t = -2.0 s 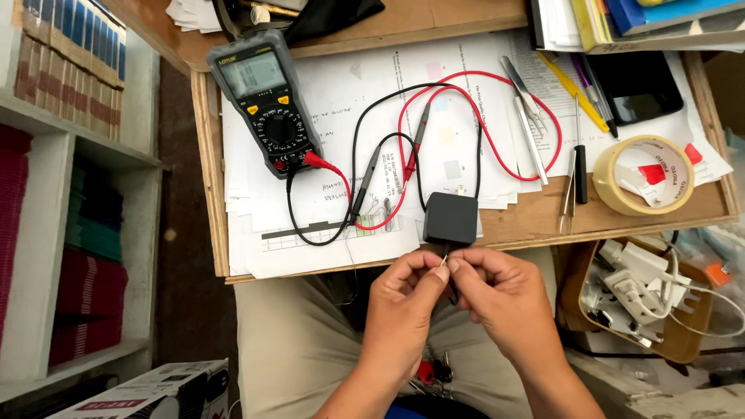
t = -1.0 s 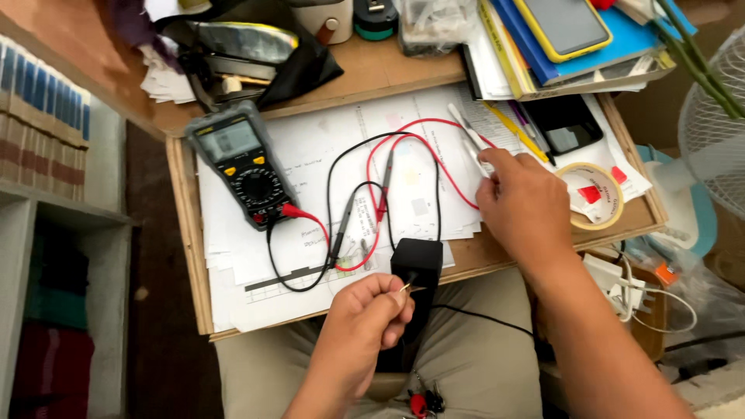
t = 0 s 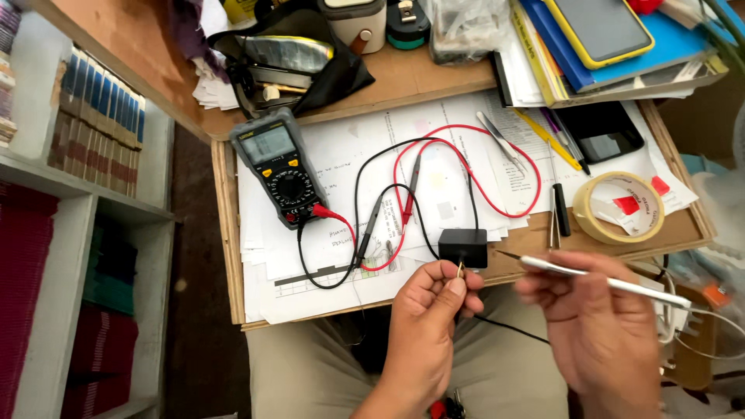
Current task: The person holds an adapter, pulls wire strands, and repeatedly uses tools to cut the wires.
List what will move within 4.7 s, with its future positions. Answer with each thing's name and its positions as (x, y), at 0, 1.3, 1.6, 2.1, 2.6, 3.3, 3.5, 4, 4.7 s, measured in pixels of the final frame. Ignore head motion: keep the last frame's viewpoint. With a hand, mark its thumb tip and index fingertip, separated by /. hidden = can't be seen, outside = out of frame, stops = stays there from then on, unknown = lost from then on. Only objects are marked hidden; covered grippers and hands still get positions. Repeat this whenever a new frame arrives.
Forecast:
black power adapter with cable: (462, 248) (441, 254) (457, 258) (460, 262) stops
silver craft knife: (600, 279) (532, 295) (542, 280) (544, 273) (547, 267) (546, 264) stops
left hand: (460, 282)/(459, 277) (421, 244)/(418, 246) (438, 251)/(434, 255) (440, 256)/(442, 259) stops
right hand: (592, 279)/(564, 260) (470, 274)/(476, 264) (481, 265)/(488, 256) (481, 270)/(487, 256) stops

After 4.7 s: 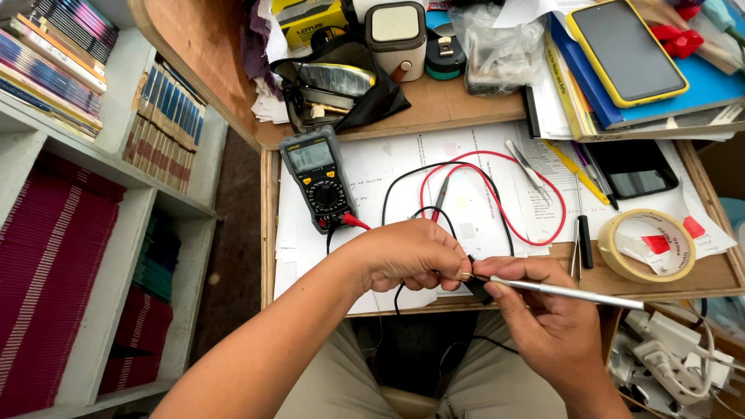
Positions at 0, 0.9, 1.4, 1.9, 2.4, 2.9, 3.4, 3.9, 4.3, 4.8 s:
silver craft knife: (561, 291) (555, 295) (555, 300) (558, 300) (561, 299) (559, 295) (558, 295) (559, 297) (567, 294) (543, 213)
left hand: (459, 275)/(459, 278) (457, 275)/(458, 276) (460, 276)/(458, 278) (460, 277)/(460, 279) (451, 272)/(463, 273) (458, 268)/(458, 269) (454, 267)/(459, 268) (453, 268)/(460, 268) (453, 278)/(462, 279) (431, 318)/(436, 322)
right hand: (495, 289)/(501, 276) (491, 290)/(497, 279) (490, 291)/(496, 282) (492, 292)/(498, 283) (494, 290)/(501, 280) (492, 285)/(501, 278) (491, 286)/(500, 277) (491, 287)/(501, 278) (498, 288)/(513, 280) (523, 251)/(529, 250)

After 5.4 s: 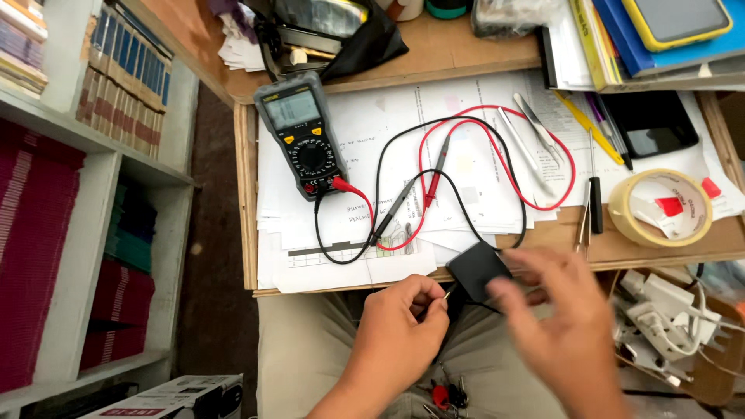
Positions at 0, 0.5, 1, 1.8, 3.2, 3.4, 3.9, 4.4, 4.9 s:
black power adapter with cable: (478, 271) (463, 265) (457, 262) (456, 262) (450, 260) (451, 259) (453, 263) (462, 256) (464, 253)
silver craft knife: (525, 151) (525, 151) (525, 151) (525, 151) (525, 151) (528, 145) (565, 161) (543, 333) (540, 356)
left hand: (440, 306)/(445, 312) (446, 315)/(454, 318) (449, 304)/(457, 322) (441, 313)/(452, 320) (429, 310)/(432, 312) (431, 309)/(435, 311) (431, 314)/(436, 313) (448, 305)/(451, 305) (461, 302)/(463, 303)
right hand: (500, 281)/(507, 254) (471, 296)/(471, 254) (466, 291)/(460, 261) (462, 292)/(462, 261) (525, 226)/(522, 203) (554, 173)/(550, 157) (559, 209)/(556, 170) (496, 316)/(496, 305) (486, 318)/(489, 306)

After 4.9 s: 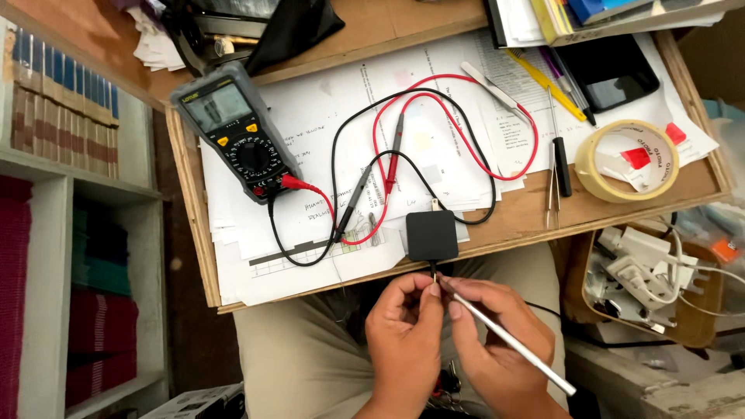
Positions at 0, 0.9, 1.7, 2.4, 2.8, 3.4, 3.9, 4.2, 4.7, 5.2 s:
silver craft knife: (509, 338) (506, 325) (509, 318) (513, 307) (510, 317) (507, 321) (510, 316) (508, 318) (503, 326) (507, 321)

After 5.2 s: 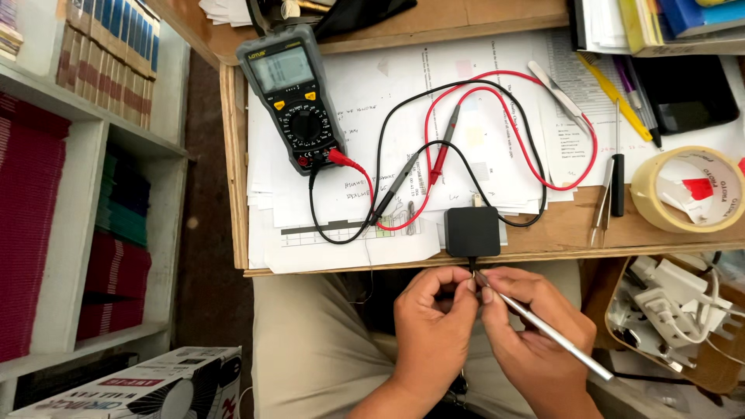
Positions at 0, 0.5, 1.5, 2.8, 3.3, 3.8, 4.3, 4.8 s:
silver craft knife: (547, 329) (544, 335) (545, 130) (562, 108) (562, 108) (548, 94) (562, 95) (535, 88)
silver tweezer-like snips: (558, 92) (558, 92) (558, 92) (558, 92) (558, 92) (556, 80) (550, 75) (550, 75)
left hand: (468, 284)/(473, 281) (469, 284)/(474, 281) (472, 283)/(478, 287) (477, 285)/(481, 297) (472, 278)/(471, 283) (475, 281)/(487, 283) stops
right hand: (491, 290)/(491, 286) (492, 290)/(490, 290) (570, 168)/(583, 161) (489, 286)/(483, 294) (590, 210)/(571, 211) (581, 117)/(585, 109) (635, 105)/(619, 96) (560, 95)/(563, 91)

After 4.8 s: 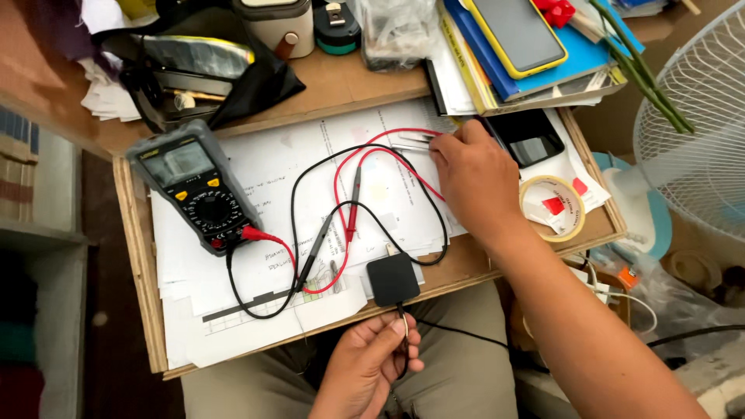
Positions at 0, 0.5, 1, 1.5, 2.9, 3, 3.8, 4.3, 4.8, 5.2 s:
silver craft knife: (417, 149) (511, 231) (502, 331) (474, 361) (454, 363) (455, 363) (460, 363) (458, 365) (455, 368) (458, 373)
right hand: (438, 152)/(440, 148) (502, 238)/(504, 232) (445, 337)/(451, 324) (423, 338)/(434, 332) (416, 330)/(415, 330) (415, 330)/(414, 330) (415, 330)/(416, 328) (413, 328)/(412, 329) (414, 332)/(413, 335) (416, 334)/(415, 335)

